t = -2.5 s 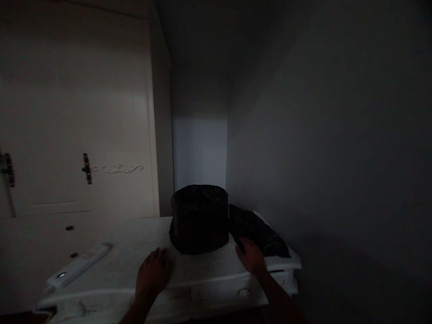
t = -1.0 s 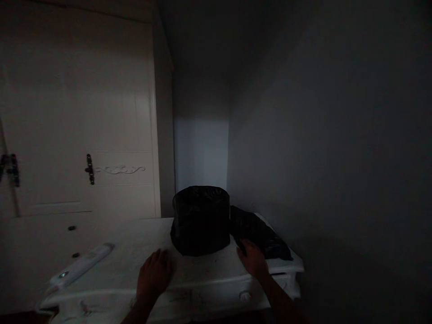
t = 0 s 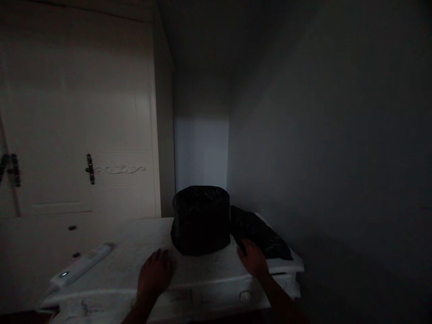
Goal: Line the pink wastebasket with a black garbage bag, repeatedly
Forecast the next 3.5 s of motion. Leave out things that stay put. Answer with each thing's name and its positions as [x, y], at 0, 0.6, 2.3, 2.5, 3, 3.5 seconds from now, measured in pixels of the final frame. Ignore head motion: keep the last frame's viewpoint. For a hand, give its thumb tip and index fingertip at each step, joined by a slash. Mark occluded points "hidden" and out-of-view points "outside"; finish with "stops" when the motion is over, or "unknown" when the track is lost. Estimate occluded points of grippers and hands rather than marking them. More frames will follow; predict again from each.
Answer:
black garbage bag: [201, 221] [201, 221] [203, 225] [202, 221] [210, 205] [209, 203]
left hand: [167, 260]/[166, 251] [167, 260]/[166, 251] [182, 196]/[179, 206] [184, 190]/[183, 198] [186, 182]/[186, 190] unknown
right hand: [240, 247]/[240, 239] [240, 247]/[241, 239] [234, 196]/[234, 202] [238, 193]/[236, 197] [232, 166]/[228, 167] [204, 156]/[202, 158]

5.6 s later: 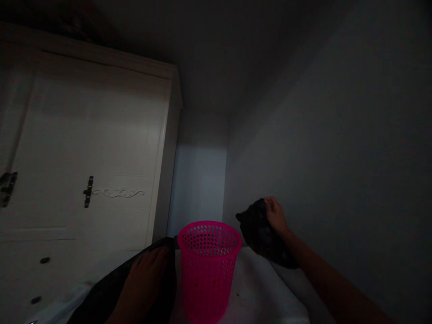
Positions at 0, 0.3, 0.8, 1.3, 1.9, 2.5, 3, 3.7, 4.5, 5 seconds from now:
black garbage bag: [128, 286] [138, 272] stops
black garbage bag: hidden [239, 209] [208, 238] [210, 243] [211, 249] [213, 249] [214, 249] [215, 250] [217, 248] [216, 239]
left hand: [156, 267]/[169, 253] [197, 248]/[199, 251] [208, 246]/[202, 261] [203, 227]/[205, 222] [200, 234]/[203, 230] [198, 227]/[200, 225] [204, 225]/[208, 223] [195, 227]/[200, 226] [206, 227]/[209, 225] [190, 210]/[190, 214]

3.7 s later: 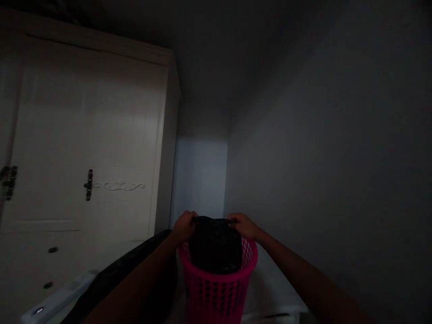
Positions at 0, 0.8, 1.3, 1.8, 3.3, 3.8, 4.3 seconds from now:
black garbage bag: [215, 245] [216, 243] [215, 235] [218, 245] [214, 261] [215, 259] [214, 264]
pink wastebasket: [217, 288] [217, 288] [217, 288] [217, 288] [214, 314] [213, 311] [213, 315]
left hand: [194, 222]/[199, 221] [205, 222]/[208, 220] [187, 205]/[188, 209] [172, 229]/[169, 243] [185, 245]/[187, 247] [189, 241]/[189, 240] [188, 253]/[186, 253]
right hand: [229, 227]/[227, 228] [220, 229]/[220, 230] [240, 225]/[237, 220] [266, 241]/[265, 249] [254, 278]/[241, 246] [236, 242]/[232, 236] [238, 261]/[236, 256]

